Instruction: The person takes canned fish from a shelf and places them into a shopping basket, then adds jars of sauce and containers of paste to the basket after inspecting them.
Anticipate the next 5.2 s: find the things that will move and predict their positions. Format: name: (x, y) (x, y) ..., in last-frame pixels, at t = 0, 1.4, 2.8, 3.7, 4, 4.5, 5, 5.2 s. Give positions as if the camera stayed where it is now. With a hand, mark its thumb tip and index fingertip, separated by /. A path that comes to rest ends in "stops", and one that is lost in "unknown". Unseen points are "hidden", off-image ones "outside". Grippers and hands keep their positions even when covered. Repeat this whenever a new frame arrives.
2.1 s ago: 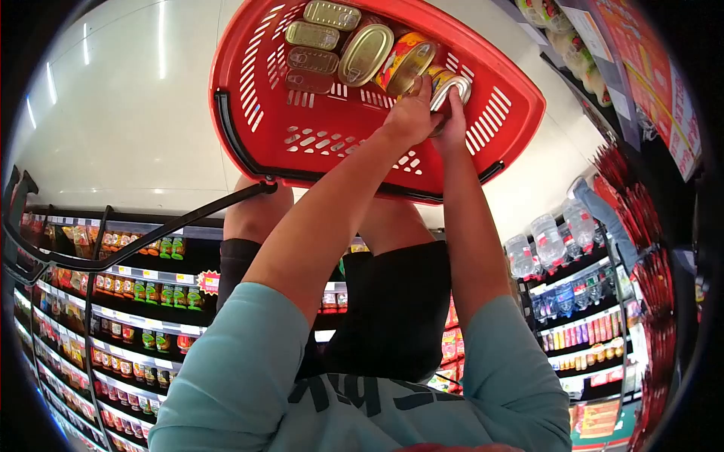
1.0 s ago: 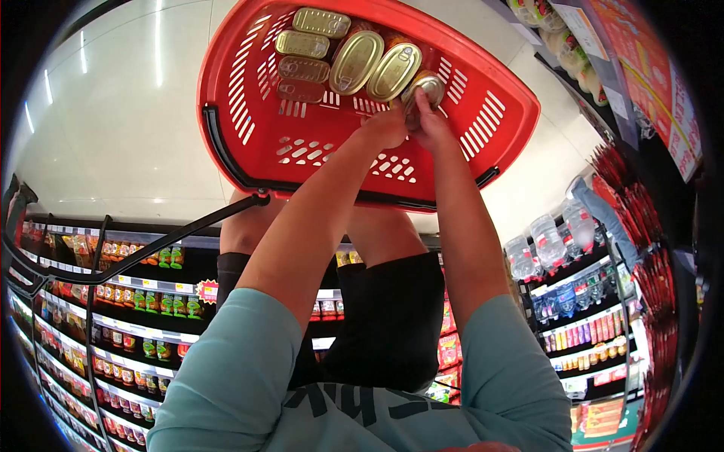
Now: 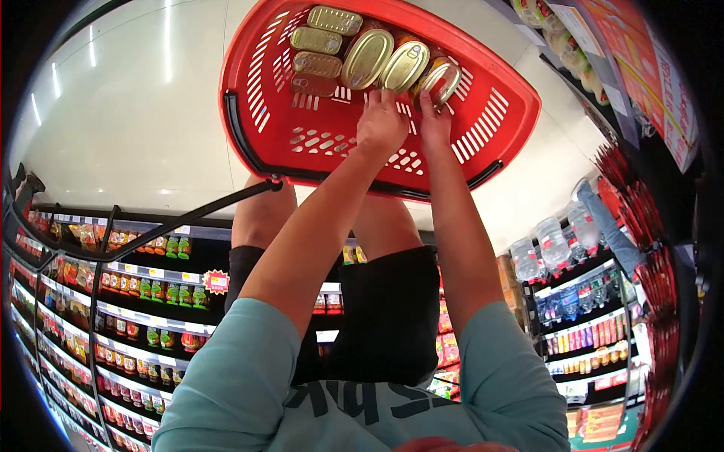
stack of yellow oval fish cans with silvery lid: (438, 84) (447, 101) stops
left hand: (399, 115)/(391, 98) (186, 427)/(175, 403) unknown
right hand: (424, 91)/(433, 92) (468, 421)/(487, 371) unknown

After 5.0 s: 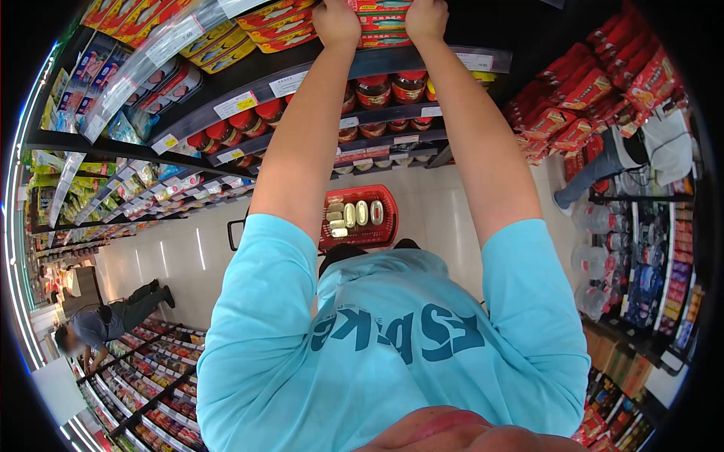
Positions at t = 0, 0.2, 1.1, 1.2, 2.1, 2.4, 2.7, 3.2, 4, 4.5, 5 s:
left hand: outside outside outside outside outside outside outside outside outside/(337, 1) outside/(339, 2) outside/(343, 5)

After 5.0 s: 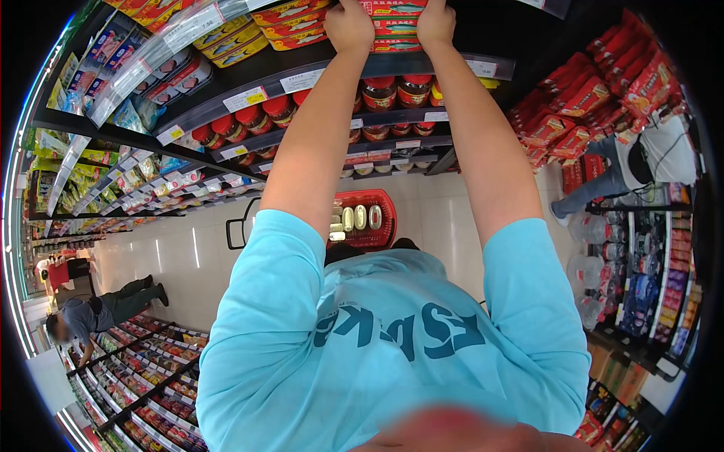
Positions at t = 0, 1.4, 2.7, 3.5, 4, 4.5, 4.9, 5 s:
stack of three red oval fish cans: (395, 26) (396, 30) (391, 109) (319, 182) (253, 211) (190, 231) (172, 237) (170, 238)
left hand: outside/(356, 8) outside/(353, 12) (350, 103)/(342, 74) (262, 163)/(265, 145) (224, 206)/(208, 186) (161, 222)/(161, 208) (139, 231)/(144, 216) (138, 230)/(143, 216)
right hand: outside outside (446, 79)/(422, 76) (356, 118)/(330, 137) (272, 149)/(264, 171) (185, 197)/(197, 189) (169, 199)/(178, 196) (166, 200)/(176, 199)

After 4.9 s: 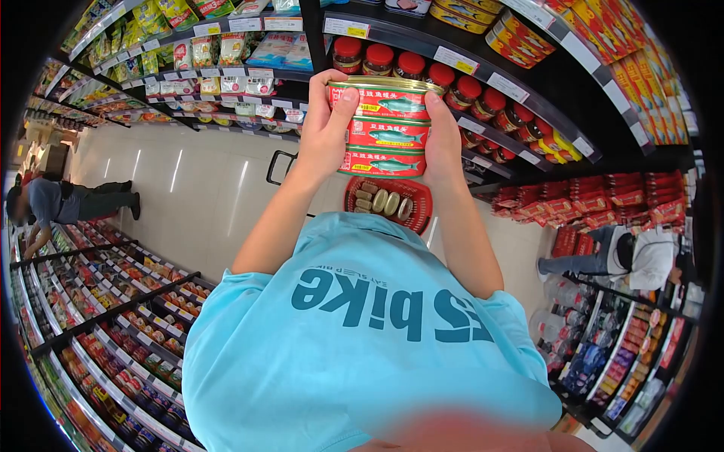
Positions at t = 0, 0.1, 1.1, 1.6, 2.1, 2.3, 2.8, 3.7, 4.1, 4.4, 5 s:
stack of three red oval fish cans: (385, 129) (379, 128) (362, 128) (357, 128) (360, 124) (356, 122) (304, 116) (365, 116) (401, 127) (436, 130) (491, 131)
left hand: (348, 90)/(346, 80) (343, 88)/(341, 78) (320, 89)/(325, 72) (317, 87)/(324, 75) (307, 80)/(318, 75) (301, 75)/(318, 75) (280, 97)/(347, 91) (294, 76)/(313, 68) (356, 81)/(360, 66) (399, 93)/(394, 68) (481, 124)/(454, 58)
right hand: (431, 93)/(410, 95) (428, 91)/(406, 95) (425, 91)/(395, 87) (418, 89)/(392, 89) (425, 90)/(388, 89) (424, 90)/(388, 86) (421, 98)/(393, 95) (429, 105)/(400, 91) (450, 113)/(439, 96) (477, 127)/(464, 105) (514, 143)/(509, 116)

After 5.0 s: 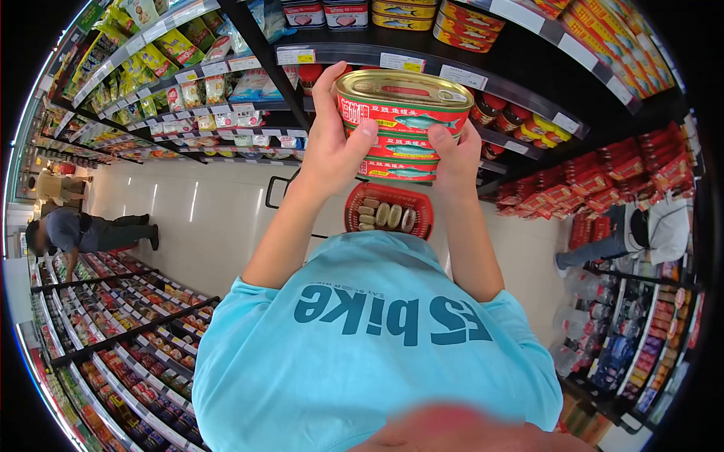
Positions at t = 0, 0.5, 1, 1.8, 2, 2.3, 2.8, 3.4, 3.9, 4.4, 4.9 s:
stack of three red oval fish cans: (402, 122) (408, 126) (393, 141) (386, 217) (384, 217) (383, 214) (378, 212) (370, 206) (364, 206) stops
left hand: (371, 119)/(341, 65) (372, 109)/(411, 115) (381, 136)/(396, 127) (385, 215)/(373, 198) (384, 215)/(372, 206) (383, 211)/(375, 206) (378, 211)/(373, 211) (371, 208)/(364, 202) (360, 217)/(355, 211) (352, 192)/(358, 188) (202, 253)/(176, 265)
right hand: (429, 128)/(429, 102) (403, 156)/(439, 113) (409, 189)/(420, 130) (385, 210)/(384, 205) (385, 212)/(384, 212) (387, 211)/(384, 213) (380, 207)/(379, 210) (371, 204)/(371, 204) (379, 212)/(379, 215) (409, 229)/(408, 230) (425, 233)/(424, 234)

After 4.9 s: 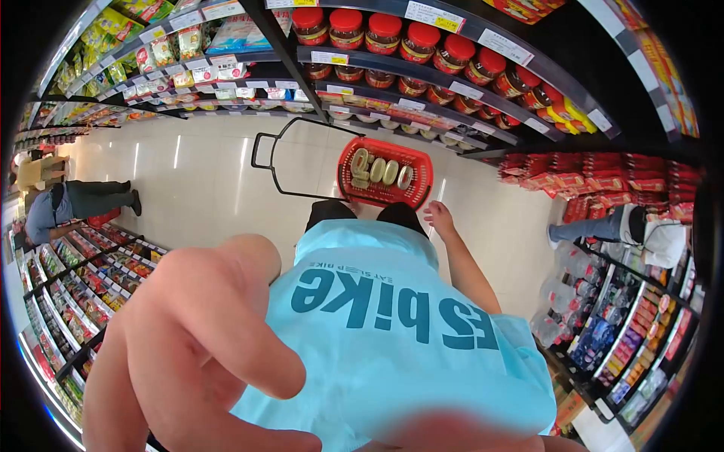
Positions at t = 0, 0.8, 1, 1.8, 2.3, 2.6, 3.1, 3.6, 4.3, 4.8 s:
sauce jar with red lid: (346, 28) (346, 28) (346, 28) (346, 28) (346, 28) (346, 28) (339, 30) (339, 31) (342, 27) (352, 110)
left hand: outside (134, 450)/outside unknown
right hand: (430, 203)/(428, 203) (430, 208)/(430, 209) (425, 202)/(424, 202) (334, 80)/(350, 42) (361, 41)/(381, 2) (350, 35)/outside (332, 30)/(343, 7) (330, 30)/(342, 10) (332, 35)/outside (336, 117)/(365, 92)

